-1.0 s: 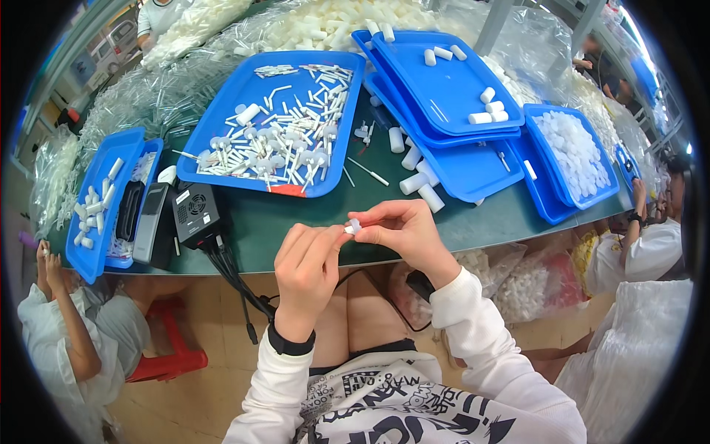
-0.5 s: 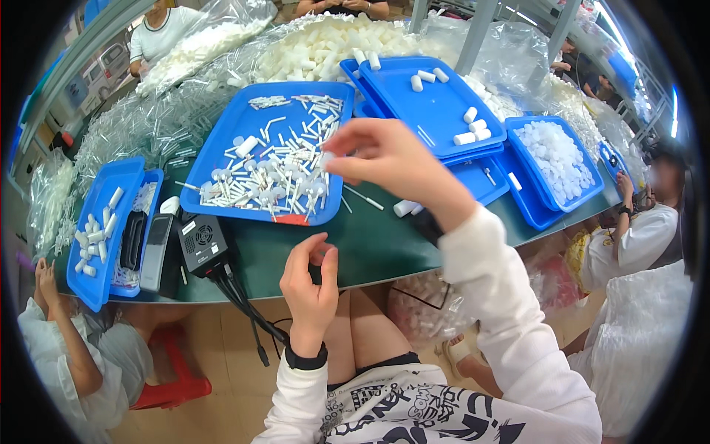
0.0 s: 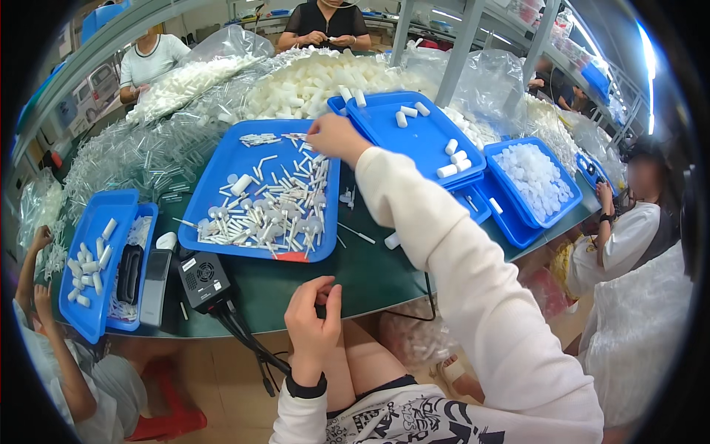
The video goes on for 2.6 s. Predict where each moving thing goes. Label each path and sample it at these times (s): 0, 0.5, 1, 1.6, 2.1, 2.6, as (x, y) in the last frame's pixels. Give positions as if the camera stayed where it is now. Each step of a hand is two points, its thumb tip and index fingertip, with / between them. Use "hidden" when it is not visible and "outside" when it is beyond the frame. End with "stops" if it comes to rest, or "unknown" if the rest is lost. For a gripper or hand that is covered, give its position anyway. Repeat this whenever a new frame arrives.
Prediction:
thin white plastic stick: hidden hidden hidden (316, 288) (289, 283) (274, 312)
left hand: (335, 287)/(329, 280) (340, 291)/(334, 283) (329, 286)/(327, 279) (319, 288)/(303, 266) (260, 295)/(266, 284) (240, 301)/(248, 283)
right hand: (307, 138)/(310, 141) (321, 138)/(320, 135) (317, 133)/(316, 129) (345, 283)/(339, 279) (295, 202)/(294, 195) (297, 169)/(291, 165)

